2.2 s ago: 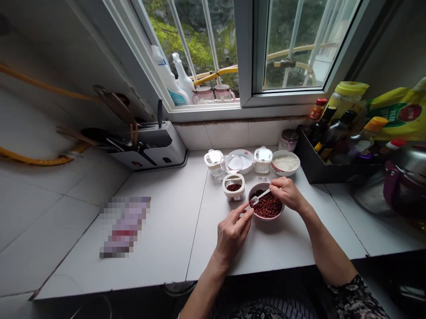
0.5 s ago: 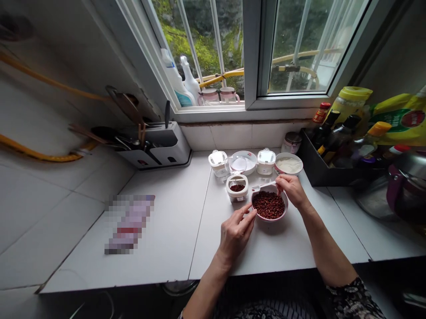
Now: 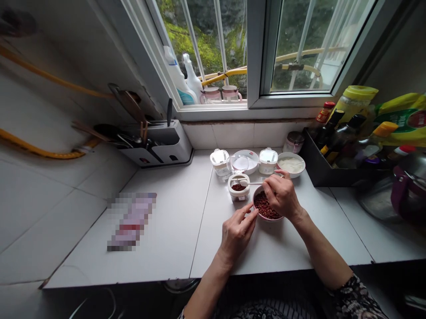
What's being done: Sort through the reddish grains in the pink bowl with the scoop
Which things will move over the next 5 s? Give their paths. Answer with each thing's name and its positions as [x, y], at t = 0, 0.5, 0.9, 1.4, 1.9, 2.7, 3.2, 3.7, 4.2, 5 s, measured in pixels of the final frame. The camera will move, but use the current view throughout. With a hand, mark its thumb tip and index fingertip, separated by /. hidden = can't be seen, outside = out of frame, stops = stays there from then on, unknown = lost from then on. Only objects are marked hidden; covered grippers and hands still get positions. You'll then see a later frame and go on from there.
small white plastic scoop: [249, 183] [265, 198] [268, 194] [268, 195] [267, 192] [265, 184] [267, 196] stops
right hand: [264, 183]/[264, 192] [273, 189]/[281, 198] [278, 186]/[287, 195] [279, 185]/[287, 195] [280, 184]/[284, 194] [278, 180]/[279, 191] [275, 187]/[286, 195] [280, 186]/[287, 195] stops

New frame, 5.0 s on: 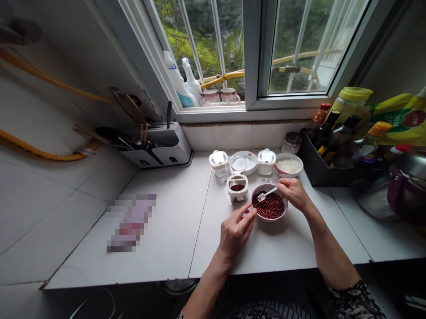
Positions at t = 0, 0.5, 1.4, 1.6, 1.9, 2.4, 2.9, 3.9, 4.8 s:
small white plastic scoop: [267, 194] [267, 191] [265, 192] [262, 197] [266, 193] [265, 193] [253, 179] [263, 199] [265, 196]
right hand: [278, 186]/[285, 195] [278, 183]/[283, 193] [274, 185]/[282, 195] [269, 189]/[278, 197] [276, 185]/[285, 193] [276, 185]/[284, 194] [266, 177]/[268, 189] [272, 189]/[282, 196] [276, 188]/[284, 194]

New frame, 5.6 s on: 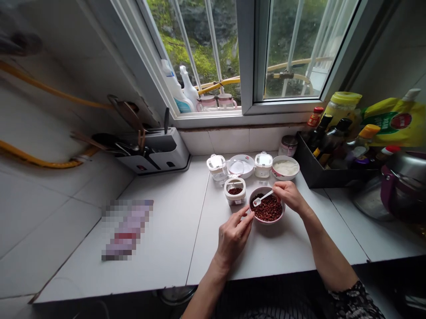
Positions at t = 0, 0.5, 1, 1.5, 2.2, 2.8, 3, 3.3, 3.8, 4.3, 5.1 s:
small white plastic scoop: [263, 198] [247, 184] [262, 194] [261, 198] [263, 195] [246, 186] [244, 186] [263, 194] [265, 198] [260, 202] [262, 197]
right hand: [274, 190]/[279, 198] [260, 182]/[261, 192] [272, 186]/[280, 196] [270, 189]/[280, 197] [273, 188]/[278, 198] [258, 185]/[258, 194] [258, 187]/[257, 193] [272, 187]/[280, 196] [273, 190]/[284, 197] [268, 193]/[278, 200] [272, 189]/[281, 198]

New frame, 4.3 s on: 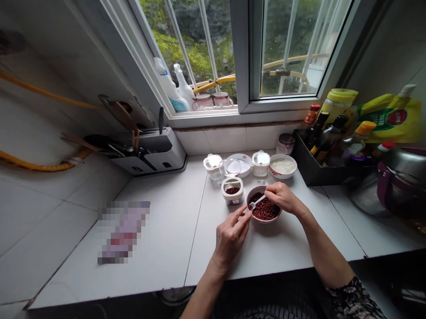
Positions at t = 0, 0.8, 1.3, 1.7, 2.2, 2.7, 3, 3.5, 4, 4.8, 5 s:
small white plastic scoop: [258, 201] [260, 196] [252, 183] [244, 186] [258, 199] [259, 195] [260, 192] [242, 188] [263, 194] [261, 197] [261, 196]
right hand: [266, 192]/[276, 199] [270, 188]/[278, 197] [264, 179]/[267, 191] [261, 186]/[260, 194] [265, 191]/[274, 199] [269, 188]/[276, 197] [270, 185]/[275, 195] [252, 187]/[253, 196] [272, 187]/[281, 195] stops

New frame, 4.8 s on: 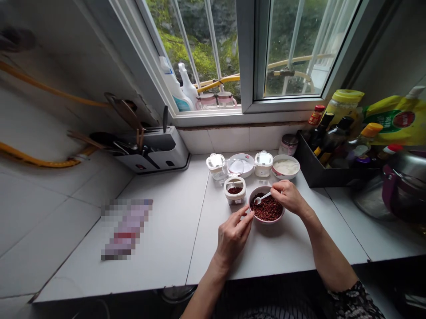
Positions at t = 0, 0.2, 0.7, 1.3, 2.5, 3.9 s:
small white plastic scoop: [263, 198] [263, 197] [263, 197] [260, 199] [244, 188] [261, 198]
right hand: [272, 190]/[282, 196] [272, 190]/[282, 196] [272, 189]/[282, 196] [268, 190]/[279, 198] [254, 187]/[256, 196] [271, 190]/[279, 198]

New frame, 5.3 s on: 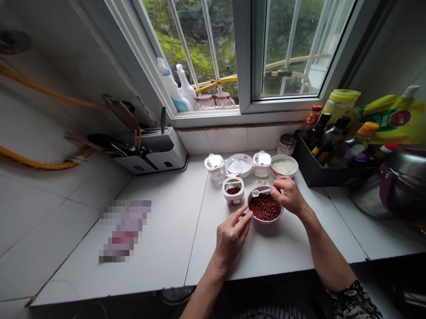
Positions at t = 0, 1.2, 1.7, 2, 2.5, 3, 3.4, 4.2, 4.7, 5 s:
small white plastic scoop: [262, 191] [261, 194] [247, 182] [245, 186] [259, 199] [260, 197] [261, 196] [262, 194] [261, 199] [262, 200]
right hand: [272, 187]/[280, 196] [270, 189]/[277, 198] [260, 181]/[262, 192] [259, 186]/[259, 195] [267, 192]/[276, 200] [269, 190]/[280, 196] [270, 189]/[278, 198] [271, 188]/[279, 196] [268, 192]/[279, 199] [270, 192]/[280, 199]

